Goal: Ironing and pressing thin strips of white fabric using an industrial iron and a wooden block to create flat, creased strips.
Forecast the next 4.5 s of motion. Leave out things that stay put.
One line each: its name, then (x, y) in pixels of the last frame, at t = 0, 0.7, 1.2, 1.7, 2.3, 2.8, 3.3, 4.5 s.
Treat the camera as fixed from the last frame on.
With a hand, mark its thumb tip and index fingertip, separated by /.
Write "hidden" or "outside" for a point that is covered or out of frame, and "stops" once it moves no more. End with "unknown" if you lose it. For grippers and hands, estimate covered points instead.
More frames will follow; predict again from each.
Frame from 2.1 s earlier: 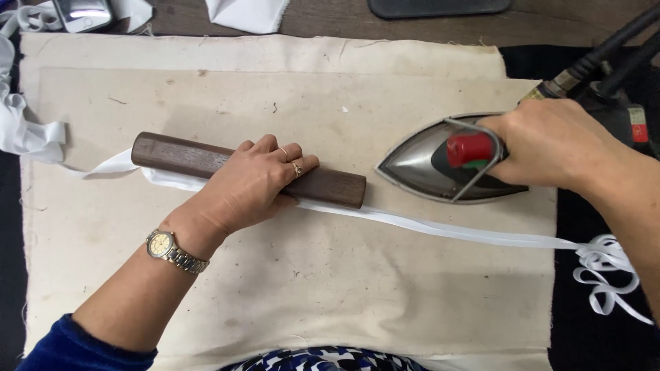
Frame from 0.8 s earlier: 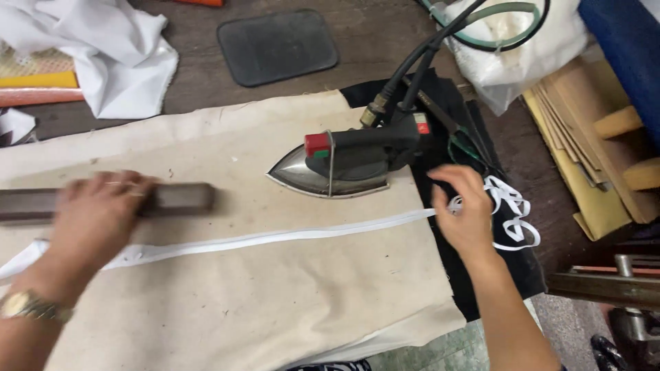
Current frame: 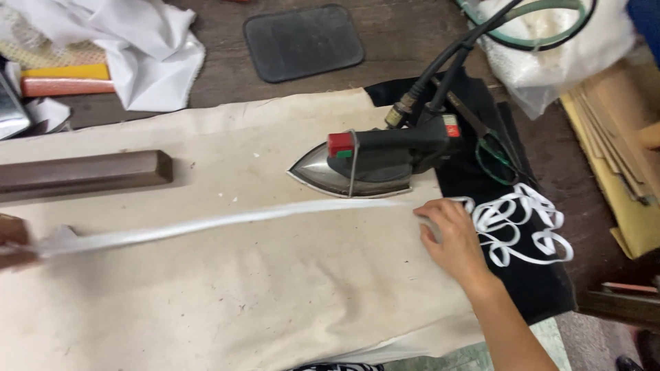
long white fabric strip: (232, 218) (270, 212) (272, 231) (281, 228) (286, 214) (258, 210) (263, 211) (285, 215)
left hand: (80, 257)/(59, 256) (132, 241)/(131, 240) (151, 229)/(154, 209) (252, 234)/(253, 231) (265, 221)/(268, 208) (317, 227)/(317, 217) (320, 233)/(319, 230) (335, 257)/(343, 234)
right hand: (425, 226)/(417, 212) (448, 215)/(441, 209) (459, 234)/(446, 216) (418, 236)/(415, 229) (426, 227)/(419, 216) (376, 229)/(369, 224) (380, 231)/(372, 230) (385, 239)/(375, 234)

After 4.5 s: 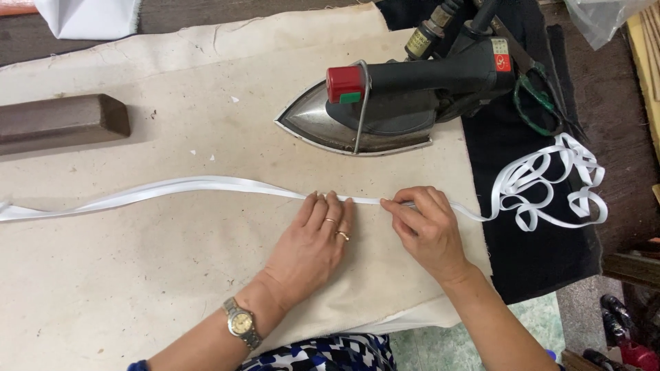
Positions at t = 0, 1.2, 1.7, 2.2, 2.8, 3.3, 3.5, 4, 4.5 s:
industrial steam iron: (390, 106) (417, 117) (462, 139) (451, 144) (436, 150) (432, 149) (426, 150) (423, 150) (416, 150)
long white fabric strip: (273, 190) (266, 192) (270, 195) (265, 194) (234, 191) (232, 189) (231, 189) (219, 188) (216, 189)
left hand: (336, 237)/(345, 208) (344, 242)/(353, 203) (346, 244)/(354, 202) (333, 239)/(334, 205) (303, 212)/(316, 198) (302, 206)/(308, 200) (301, 207)/(307, 200) (285, 198)/(294, 198) (293, 203)/(293, 201)
right hand: (395, 211)/(384, 206) (413, 123)/(431, 118) (476, 139)/(482, 140) (468, 148)/(473, 144) (450, 155)/(451, 149) (445, 159)/(446, 151) (439, 160)/(441, 151) (433, 159)/(439, 152) (422, 159)/(429, 153)

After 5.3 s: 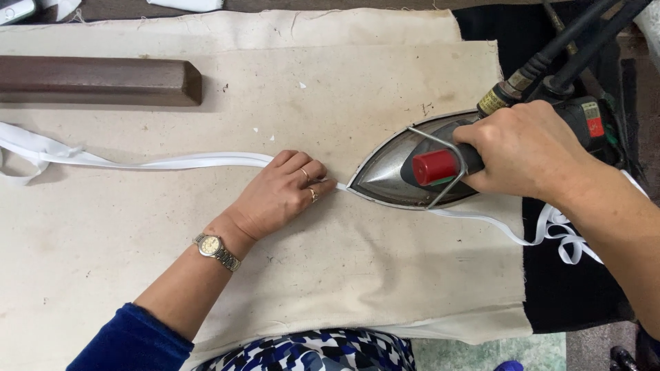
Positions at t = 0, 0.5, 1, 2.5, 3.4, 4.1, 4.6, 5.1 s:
industrial steam iron: (462, 157) (451, 155) (446, 155) (414, 150) (403, 149) (395, 146) stops
long white fabric strip: (258, 160) (240, 159) (237, 159) (207, 161) (175, 165) (240, 163) (264, 167) (264, 166)
left hand: (327, 183)/(331, 182) (305, 180)/(316, 175) (302, 177)/(311, 177) (280, 174)/(289, 171) (254, 168)/(270, 162) (224, 164)/(227, 155) (250, 162)/(257, 160) (244, 156)/(249, 157)
right hand: (468, 166)/(482, 161) (456, 166)/(471, 162) (449, 165)/(463, 158) (409, 159)/(425, 150) (401, 155)/(415, 148) (390, 153)/(404, 146) stops

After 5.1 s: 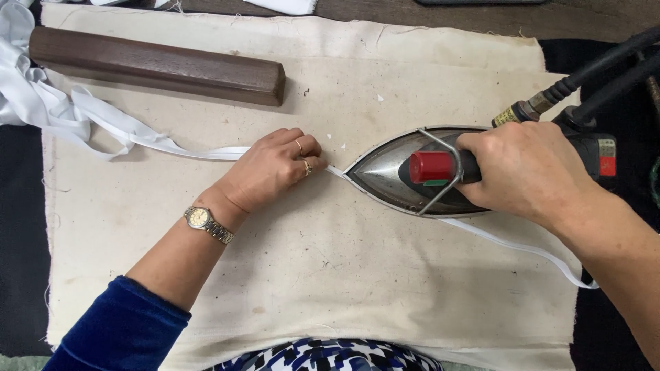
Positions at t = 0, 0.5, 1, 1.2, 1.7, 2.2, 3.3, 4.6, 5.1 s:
industrial steam iron: (469, 169) (468, 169) (472, 169) (472, 170) (480, 172) (491, 177) (469, 171) (457, 167) (458, 168)
long white fabric strip: (334, 171) (246, 152) (257, 152) (258, 153) (260, 152) (260, 155) (254, 154) (234, 155) (237, 156)
left hand: (317, 159)/(321, 161) (325, 163)/(333, 163) (326, 165)/(332, 169) (326, 168)/(334, 168) (330, 167)/(336, 169) (332, 168)/(338, 172) (330, 170)/(329, 171) (310, 157)/(320, 160) (310, 165)/(319, 163)
right hand: (466, 177)/(482, 170) (466, 176)/(479, 170) (467, 177)/(485, 174) (467, 177)/(483, 172) (475, 181)/(492, 176) (482, 185)/(501, 181) (457, 176)/(477, 171) (448, 172)/(472, 172) (450, 172)/(471, 168)

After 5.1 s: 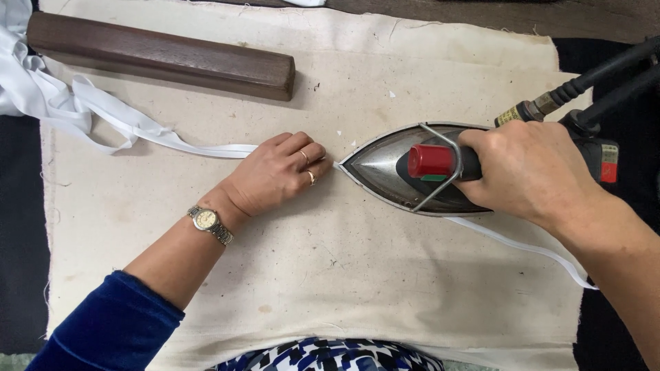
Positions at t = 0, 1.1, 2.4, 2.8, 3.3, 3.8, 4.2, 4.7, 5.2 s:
industrial steam iron: (469, 167) (469, 169) (449, 162) (445, 160) (441, 158) (439, 157) (439, 158) (440, 157) (428, 152)
long white fabric strip: (243, 151) (243, 152) (221, 152) (208, 153) (209, 153) (300, 154) (296, 153) (302, 153) (204, 145)
left hand: (318, 162)/(328, 160) (324, 162)/(328, 161) (305, 153)/(309, 155) (292, 152)/(301, 152) (294, 152)/(300, 151) (280, 148)/(292, 145) (280, 147)/(289, 140) (284, 146)/(284, 147) (283, 146)/(288, 146)
right hand: (461, 171)/(483, 168) (458, 172)/(485, 173) (435, 164)/(460, 164) (431, 162)/(456, 159) (426, 160)/(453, 160) (424, 158)/(450, 160) (427, 159)/(452, 161) (426, 158)/(451, 161) (412, 153)/(435, 156)

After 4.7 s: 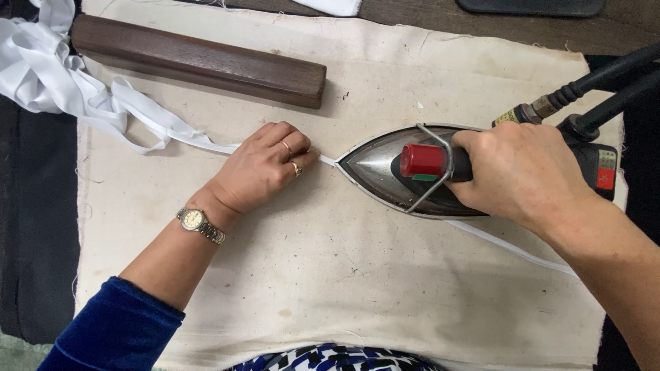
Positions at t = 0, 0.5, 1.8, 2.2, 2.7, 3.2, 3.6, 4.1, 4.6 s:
industrial steam iron: (467, 170) (455, 165) (438, 157) (430, 156) (444, 160) (456, 165) (495, 175) (553, 195) (597, 208)
dark wooden block: (199, 61) (199, 61) (199, 61) (201, 61) (203, 87) (216, 94) (256, 110) (322, 137) (349, 149)
long white fabric strip: (326, 160) (231, 148) (221, 147) (261, 148) stops
left hand: (311, 153)/(311, 153) (309, 153)/(314, 153) (299, 154)/(302, 150) (242, 96)/(255, 45) (234, 132)/(260, 81) (247, 142)/(274, 94) (281, 156)/(312, 111) (339, 176)/(373, 144) (364, 187)/(398, 156)
right hand: (453, 170)/(478, 175) (439, 165)/(463, 169) (422, 158)/(446, 159) (421, 161)/(433, 150) (435, 167)/(453, 163) (445, 169)/(460, 169) (486, 182)/(504, 181) (556, 206)/(564, 198) (601, 224)/(602, 214)

